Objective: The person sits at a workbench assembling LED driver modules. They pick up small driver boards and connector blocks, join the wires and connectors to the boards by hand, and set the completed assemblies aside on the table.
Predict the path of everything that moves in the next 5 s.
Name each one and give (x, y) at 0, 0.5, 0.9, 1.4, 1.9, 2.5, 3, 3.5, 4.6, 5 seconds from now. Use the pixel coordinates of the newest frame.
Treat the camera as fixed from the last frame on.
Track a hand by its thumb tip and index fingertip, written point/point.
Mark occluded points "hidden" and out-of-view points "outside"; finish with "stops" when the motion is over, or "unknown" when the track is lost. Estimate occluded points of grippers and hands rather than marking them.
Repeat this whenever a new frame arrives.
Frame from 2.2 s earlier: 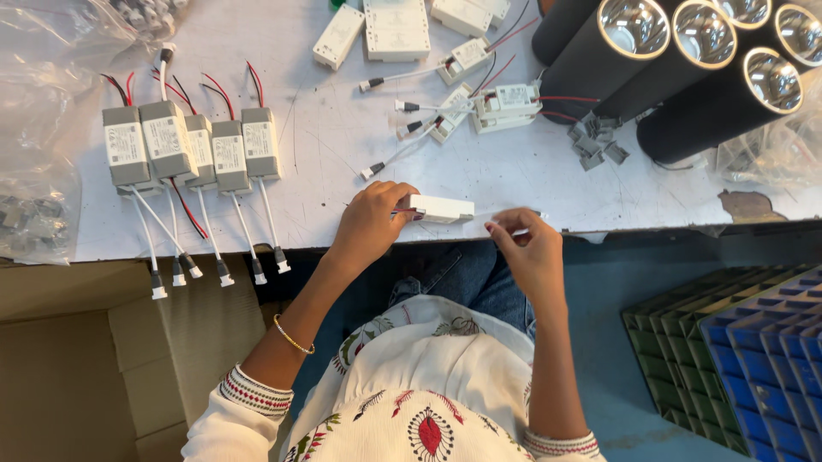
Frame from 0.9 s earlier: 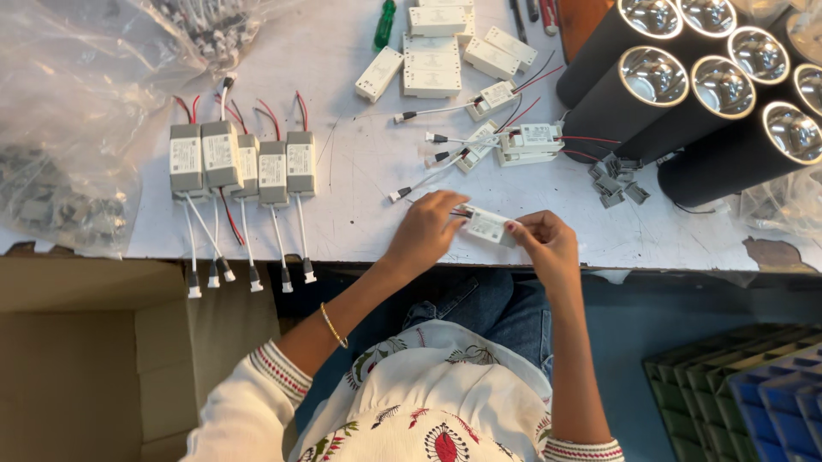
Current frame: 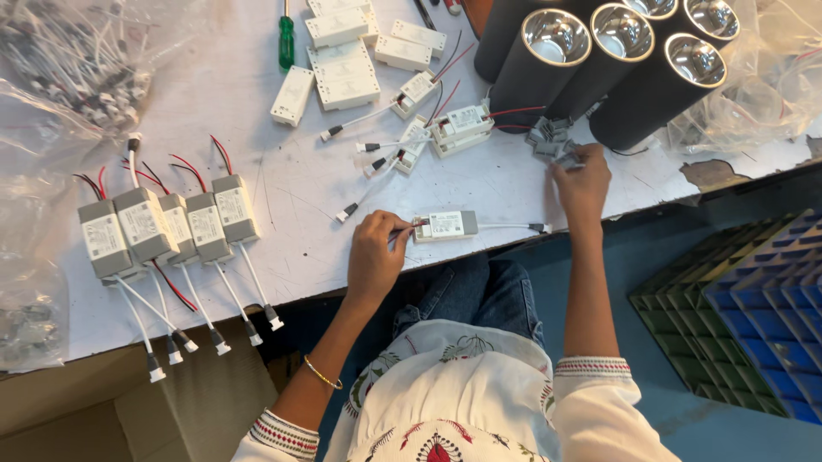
white LED driver with wires: (446, 226) (445, 222) (445, 220) (445, 223) (439, 224) (438, 221) (430, 215) (428, 225) (435, 232) (362, 213)
small grey end cap: (565, 159) (506, 165) (505, 174) (510, 178) (439, 209) (421, 218) (425, 213) (416, 225) (409, 239) (331, 223)
left hand: (409, 231)/(405, 230) (409, 229)/(406, 227) (410, 227)/(406, 224) (411, 228)/(407, 227) (414, 229)/(412, 227) (415, 227)/(413, 223) (413, 224)/(411, 221) (426, 236)/(411, 214) (427, 241)/(413, 232) (332, 214)/(329, 210)
right hand: (549, 163)/(573, 147) (511, 177)/(497, 154) (509, 183)/(499, 168) (500, 187)/(512, 168) (448, 227)/(442, 192) (434, 236)/(423, 209) (435, 237)/(433, 204) (427, 241)/(422, 214) (422, 246)/(429, 225) (401, 241)/(399, 190)

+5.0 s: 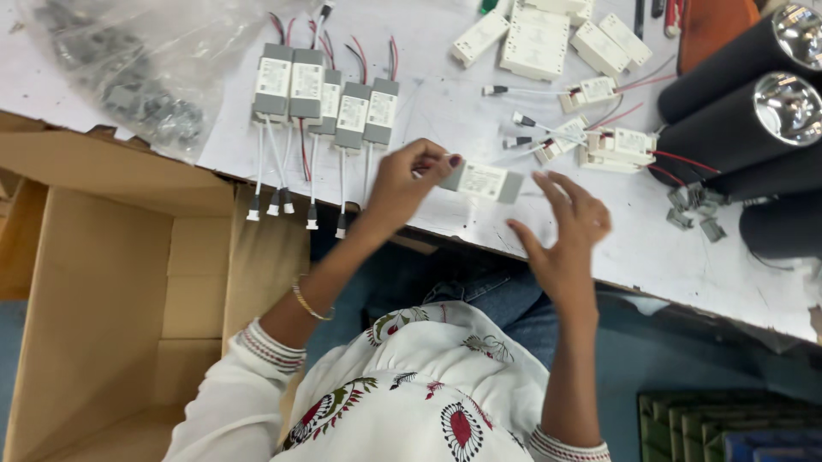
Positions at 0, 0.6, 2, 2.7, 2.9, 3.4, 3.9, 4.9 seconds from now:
white LED driver with wires: (480, 181) (355, 91) (324, 94) stops
white LED driver with wires: (613, 159) (613, 159) (598, 177) (586, 192) (570, 204) (540, 223) stops
white LED driver with wires: (622, 142) (622, 142) (600, 162) (583, 169) (565, 181) (531, 195) stops
small grey end cap: (451, 175) (349, 69) (329, 66) stops
left hand: (451, 167)/(449, 162) (313, 78)/(252, 37) (489, 189)/(497, 174) (489, 199)/(499, 188) (492, 210)/(503, 200) (501, 221)/(514, 209) stops
right hand: (502, 225)/(531, 178) (351, 132)/(378, 115) (586, 193)/(599, 156) (569, 206)/(588, 149) (546, 218)/(567, 162) (530, 223)/(546, 176) (672, 222)/(704, 211) (690, 224)/(693, 218)

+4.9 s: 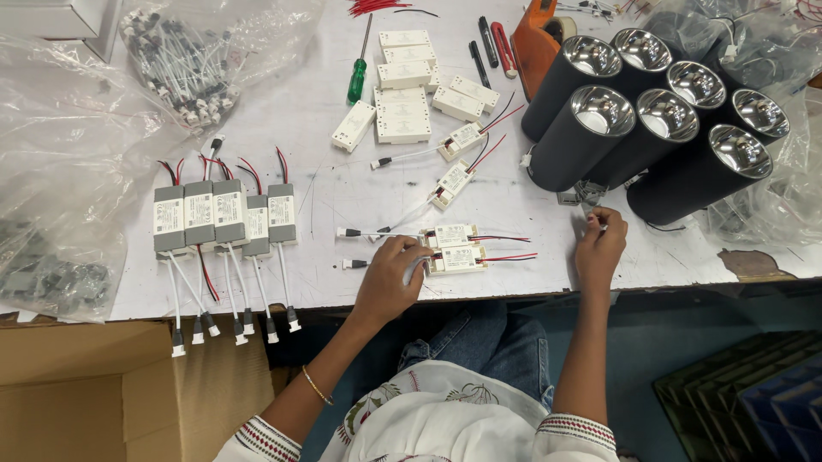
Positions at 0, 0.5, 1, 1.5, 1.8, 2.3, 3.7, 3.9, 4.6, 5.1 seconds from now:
small grey end cap: (596, 222) (580, 219) (576, 221) (575, 209) (566, 215) (456, 259) (439, 265) (442, 266) (436, 268) (431, 269)
left hand: (421, 267)/(429, 252) (421, 266)/(429, 251) (420, 264)/(422, 253) (419, 260)/(413, 255) (419, 263)/(412, 260) (423, 269)/(418, 265) (424, 268)/(420, 258) (423, 268)/(420, 257) (434, 280)/(424, 261) (430, 278)/(422, 260)
right hand: (592, 217)/(593, 212) (581, 217)/(580, 217) (585, 216)/(579, 217) (572, 204)/(573, 201) (558, 221)/(574, 206) (463, 274)/(454, 243) (440, 285)/(438, 254) (442, 285)/(442, 255) (432, 283)/(436, 252) (427, 283)/(436, 254)

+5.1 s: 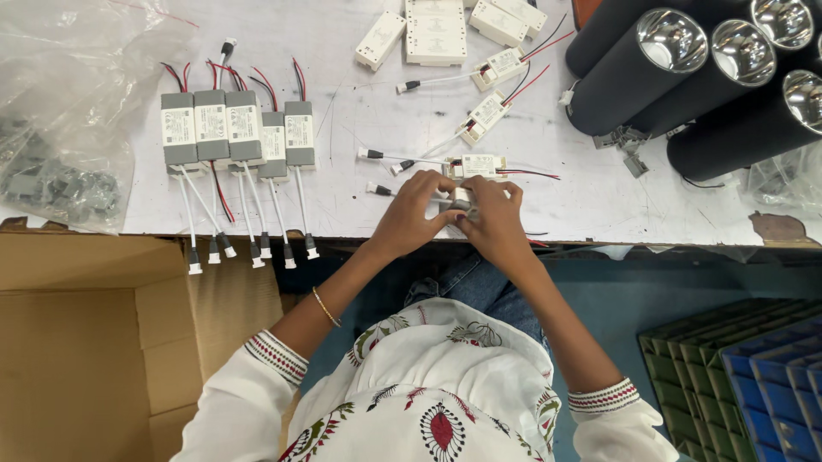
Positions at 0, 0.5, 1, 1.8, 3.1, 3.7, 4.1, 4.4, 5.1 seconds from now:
white LED driver with wires: (469, 201) (462, 209) (529, 188) (488, 205) (492, 201) (494, 202) (491, 205) (489, 205) (475, 201)
small grey end cap: (457, 204) (442, 207) (564, 178) (514, 199) (517, 196) hidden hidden hidden hidden
small grey end cap: hidden hidden hidden (640, 166) (602, 178) (476, 199) (475, 203) (474, 205) (460, 199)
left hand: (456, 213)/(450, 194) (453, 214)/(447, 195) (487, 216)/(476, 177) (448, 202)/(448, 200) (453, 200)/(451, 197) (454, 201)/(452, 197) (455, 208)/(451, 204) (456, 208)/(452, 204) (463, 213)/(454, 194)
right hand: (451, 218)/(462, 189) (444, 220)/(461, 201) (568, 178)/(561, 181) (632, 170)/(646, 162) (606, 193)/(599, 163) (474, 222)/(463, 188) (480, 225)/(463, 193) (479, 223)/(461, 197) (470, 218)/(465, 190)

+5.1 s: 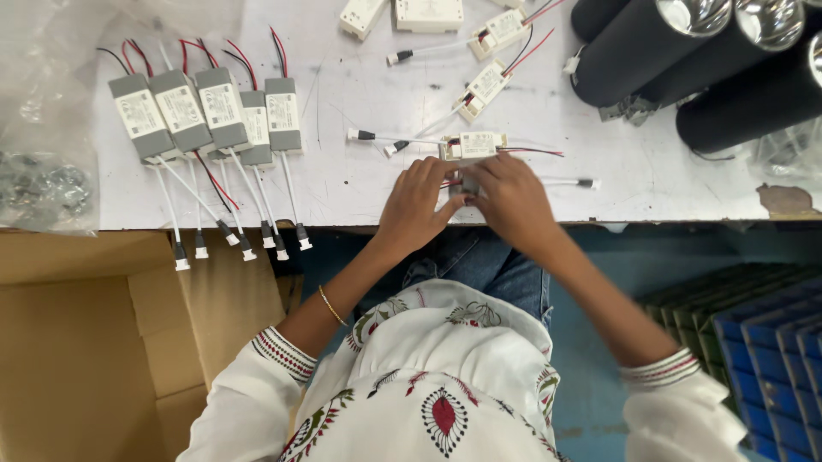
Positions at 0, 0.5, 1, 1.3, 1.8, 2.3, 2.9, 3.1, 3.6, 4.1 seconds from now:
white LED driver with wires: (475, 185) (469, 184) (463, 189) (464, 183) (470, 185) (454, 195) (463, 193) (498, 164) (317, 82) (246, 104)
small grey end cap: (460, 184) (447, 190) (442, 194) (444, 187) (497, 184) (471, 196) (494, 193) (503, 191) (316, 54) hidden
left hand: (462, 198)/(453, 177) (463, 203)/(451, 174) (453, 202)/(444, 185) (452, 193)/(447, 169) (464, 210)/(467, 172) (459, 209)/(461, 184) (467, 206)/(466, 170) (472, 206)/(425, 157) (338, 118)/(274, 62) (301, 124)/(263, 74)
right hand: (470, 203)/(464, 174) (459, 205)/(468, 170) (444, 207)/(459, 181) (448, 203)/(461, 176) (495, 196)/(505, 155) (468, 211)/(473, 184) (472, 209)/(479, 187) (500, 196)/(513, 181) (421, 204)/(424, 176) (580, 161)/(588, 147)

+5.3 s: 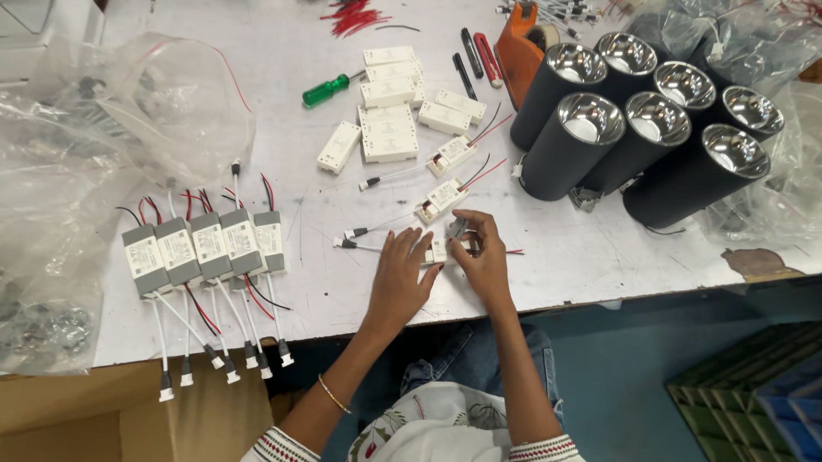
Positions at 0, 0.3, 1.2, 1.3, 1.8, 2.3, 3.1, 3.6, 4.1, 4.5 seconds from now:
white LED driver with wires: (441, 252) (447, 252) (460, 262) (463, 262) (467, 267) (456, 265) (434, 256) stops
small grey end cap: (457, 227) (460, 230) (462, 240) (463, 240) (482, 250) (472, 247) (440, 236) (433, 228) (437, 230) (439, 234)
left hand: (440, 267)/(429, 234) (443, 268)/(431, 236) (455, 273)/(446, 242) (455, 273)/(447, 241) (435, 262)/(435, 251) (425, 259)/(425, 251) (400, 258)/(401, 256) stops
right hand: (449, 244)/(458, 214) (451, 245)/(458, 212) (454, 256)/(464, 225) (454, 256)/(465, 226) (469, 262)/(483, 232) (459, 258)/(474, 229) (430, 250)/(443, 223) (423, 243)/(434, 216) (425, 244)/(437, 218) (426, 248)/(439, 222)

